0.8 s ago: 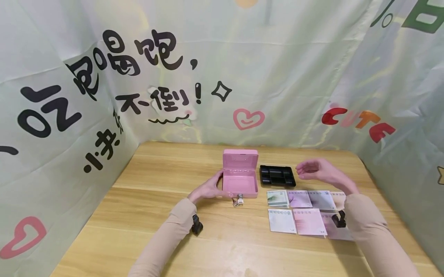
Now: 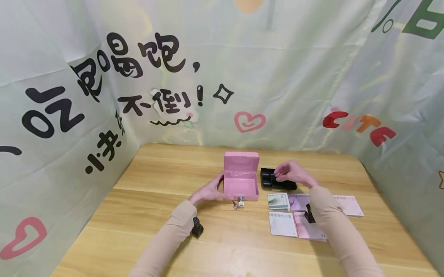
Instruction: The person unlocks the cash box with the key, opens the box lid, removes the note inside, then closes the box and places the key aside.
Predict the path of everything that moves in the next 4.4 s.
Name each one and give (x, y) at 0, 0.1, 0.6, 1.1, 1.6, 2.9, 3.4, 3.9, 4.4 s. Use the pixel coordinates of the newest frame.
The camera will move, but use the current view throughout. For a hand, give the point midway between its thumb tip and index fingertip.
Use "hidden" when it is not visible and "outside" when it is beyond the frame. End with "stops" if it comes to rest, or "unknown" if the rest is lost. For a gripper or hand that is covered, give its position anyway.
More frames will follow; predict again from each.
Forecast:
black plastic coin tray: (278, 179) (278, 179) (278, 179) (278, 179) (278, 177) (263, 182) (252, 181) (245, 180) (241, 183)
right hand: (280, 178) (279, 179) (279, 181) (279, 182) (278, 179) (264, 185) (252, 184) (246, 182) (243, 184)

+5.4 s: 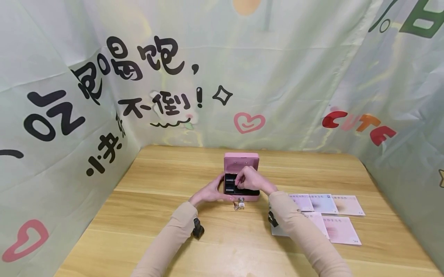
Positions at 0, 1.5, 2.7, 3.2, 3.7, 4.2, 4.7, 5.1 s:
left hand: (235, 186) (230, 171) (227, 162) (224, 167) (222, 174) (223, 183) (223, 188) (222, 187)
right hand: (242, 187) (253, 166) (263, 164) (260, 169) (259, 177) (258, 184) (257, 189) (255, 188)

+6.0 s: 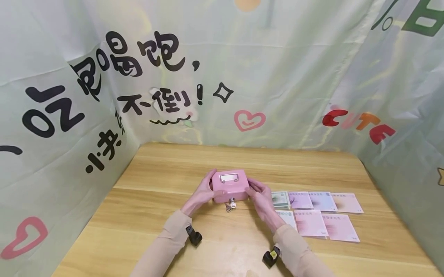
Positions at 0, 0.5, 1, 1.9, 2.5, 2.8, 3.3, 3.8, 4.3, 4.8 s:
right hand: (250, 185) (243, 195) (238, 199) stops

